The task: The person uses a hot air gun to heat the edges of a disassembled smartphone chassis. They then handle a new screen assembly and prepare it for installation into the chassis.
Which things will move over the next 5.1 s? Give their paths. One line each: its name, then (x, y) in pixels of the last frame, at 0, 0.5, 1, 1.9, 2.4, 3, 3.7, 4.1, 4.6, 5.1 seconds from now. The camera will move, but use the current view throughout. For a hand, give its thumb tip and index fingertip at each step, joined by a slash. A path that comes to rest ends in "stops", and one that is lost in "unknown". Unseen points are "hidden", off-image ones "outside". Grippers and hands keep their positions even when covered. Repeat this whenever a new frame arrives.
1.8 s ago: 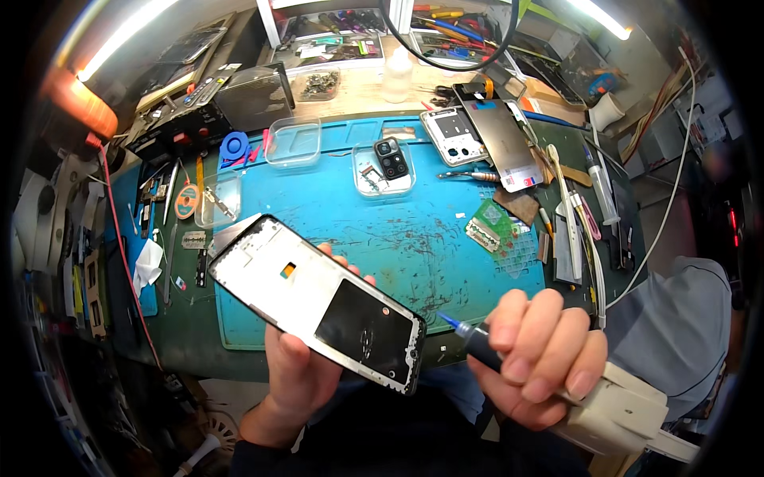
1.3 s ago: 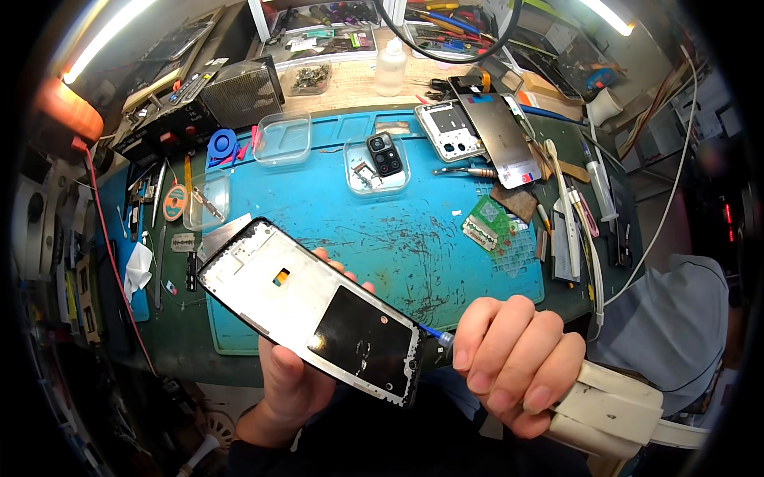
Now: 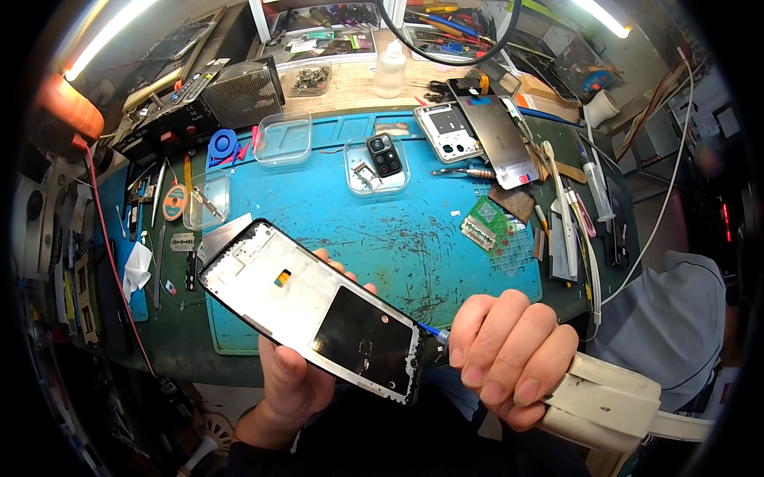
smartphone chassis frame: (310, 312) (310, 312) (309, 312) (320, 405) (320, 406) (318, 404) (324, 406) (334, 413) (340, 421) (339, 420)
beige glue dispenser gun with blue nozzle: (575, 396) (574, 394) (574, 391) (537, 403) (515, 408) (514, 403) (513, 411) (514, 409) (519, 415) (522, 417)
left hand: (280, 356)/(314, 254) (281, 356)/(310, 254) (291, 368)/(308, 253) (363, 470)/(306, 356) (372, 462)/(298, 357) outside/(295, 353) outside/(303, 357) (334, 413)/(337, 348) (350, 424)/(317, 346) (362, 435)/(312, 352)
right hand: (525, 424)/(522, 396) (517, 421)/(516, 395) (502, 412)/(513, 392) (479, 426)/(499, 384) (464, 429)/(473, 395) (454, 421)/(464, 389) (436, 417)/(457, 395) (435, 414)/(458, 394) (440, 419)/(461, 401) (451, 426)/(467, 406)

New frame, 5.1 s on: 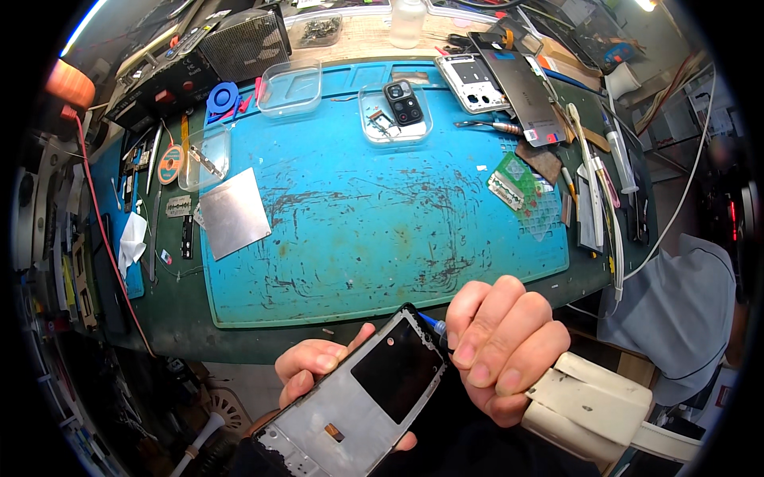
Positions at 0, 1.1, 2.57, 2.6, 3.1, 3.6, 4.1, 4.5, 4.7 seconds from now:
smartphone chassis frame: (351, 399) (351, 400) (350, 398) (350, 399) (348, 399) (347, 397) (344, 394) (333, 377) (338, 378)
beige glue dispenser gun with blue nozzle: (565, 399) (573, 403) (574, 409) (574, 410) (577, 415) (578, 415) (604, 405) (588, 392) (578, 398)
left hand: (377, 417)/(320, 322) (394, 433)/(314, 328) (407, 441)/(310, 348) (407, 440)/(310, 348) (406, 441)/(304, 353) (399, 446)/(302, 340) (361, 454)/(300, 321) (284, 420)/(298, 341) (240, 404)/(290, 332)
right hand: (485, 410)/(503, 387) (489, 412)/(516, 392) (496, 420)/(515, 399) (496, 420)/(515, 399) (506, 426)/(516, 405) (506, 431)/(518, 407) (562, 433)/(595, 384) (546, 424)/(549, 392) (528, 434)/(530, 403)

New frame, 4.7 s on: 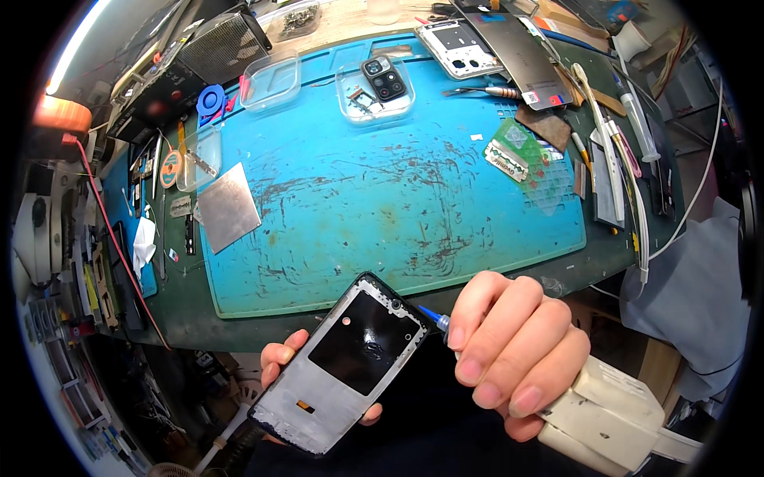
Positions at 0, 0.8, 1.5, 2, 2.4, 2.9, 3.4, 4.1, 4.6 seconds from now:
smartphone chassis frame: (340, 365) (347, 371) (349, 376) stops
beige glue dispenser gun with blue nozzle: (580, 405) (567, 407) (563, 409) (564, 411) (564, 409) (568, 408) (571, 407) stops
left hand: (242, 391)/(292, 320) (268, 384)/(290, 319) (287, 410)/(330, 332) (296, 409)/(340, 335) (299, 408)/(335, 335) (305, 410)/(317, 333) (308, 411)/(318, 333) (306, 403)/(318, 329) (307, 398)/(321, 325)
right hand: (517, 442)/(520, 408) (502, 438)/(503, 399) stops

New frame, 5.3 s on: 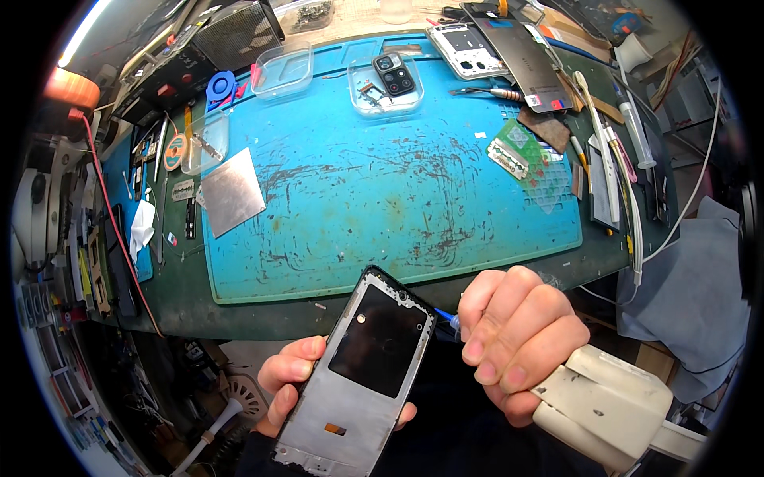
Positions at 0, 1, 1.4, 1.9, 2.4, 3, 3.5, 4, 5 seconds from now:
smartphone chassis frame: (357, 379) (388, 390) (387, 380) (393, 359) (374, 382) (368, 367) (385, 369) (379, 370) (375, 370)
beige glue dispenser gun with blue nozzle: (579, 397) (592, 389) (547, 337) (526, 326) (512, 332) (603, 411) (488, 410) (445, 407) (439, 413)
left hand: (307, 379)/(359, 328) (442, 393)/(323, 429) (414, 355)/(353, 391) (349, 379)/(386, 318) (314, 426)/(418, 352) (332, 414)/(419, 326) (361, 423)/(430, 330) (348, 429)/(433, 340) (344, 428)/(427, 334)
right hand: (513, 426)/(512, 381) (526, 410)/(522, 352) (490, 415)/(439, 358) (481, 406)/(434, 350) (472, 405)/(421, 362) (517, 446)/(550, 316) (395, 435)/(417, 358) (344, 405)/(373, 349) (342, 407)/(376, 358)

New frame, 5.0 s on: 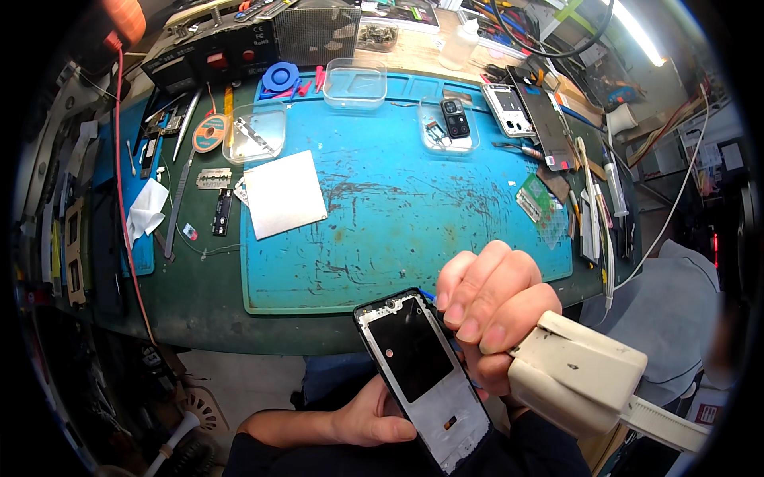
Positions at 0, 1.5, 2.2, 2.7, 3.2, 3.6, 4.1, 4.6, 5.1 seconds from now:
beige glue dispenser gun with blue nozzle: (559, 367) (564, 375) (571, 383) (574, 386) (576, 390) (579, 394) (582, 401) (585, 405) (587, 409)
left hand: (411, 433)/(458, 346) (434, 432)/(450, 342) (436, 431)/(448, 346) (435, 428)/(446, 346) (432, 428)/(444, 344) (431, 426)/(443, 343) stops
right hand: (478, 391)/(493, 348) (491, 398)/(503, 360) (502, 403)/(509, 370) (505, 407)/(513, 375) (511, 412)/(517, 380) (515, 416)/(519, 384) (517, 423)/(525, 391) (523, 426)/(530, 396) (527, 431)/(533, 401)

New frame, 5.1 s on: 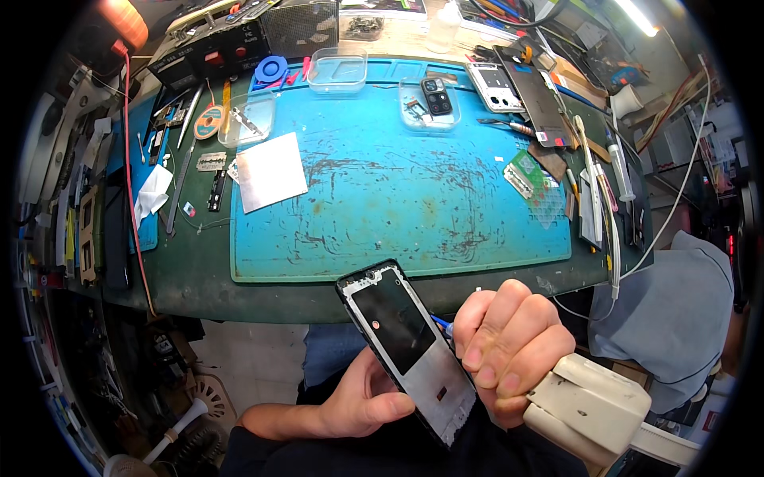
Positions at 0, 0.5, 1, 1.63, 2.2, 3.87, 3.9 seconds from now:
beige glue dispenser gun with blue nozzle: (567, 402) (572, 408) (578, 415) (584, 421) (587, 431) (595, 446) (595, 447)
left hand: (403, 402)/(431, 330) (404, 405)/(432, 330) (405, 403)/(428, 322) (403, 402)/(426, 320) (401, 399)/(429, 319) (401, 396)/(428, 311) (401, 396)/(429, 311)
right hand: (493, 420)/(504, 385) (499, 424)/(509, 396) (506, 432)/(517, 404) (512, 442)/(522, 414) (516, 451)/(526, 423) (512, 458)/(544, 442) (512, 458)/(544, 442)

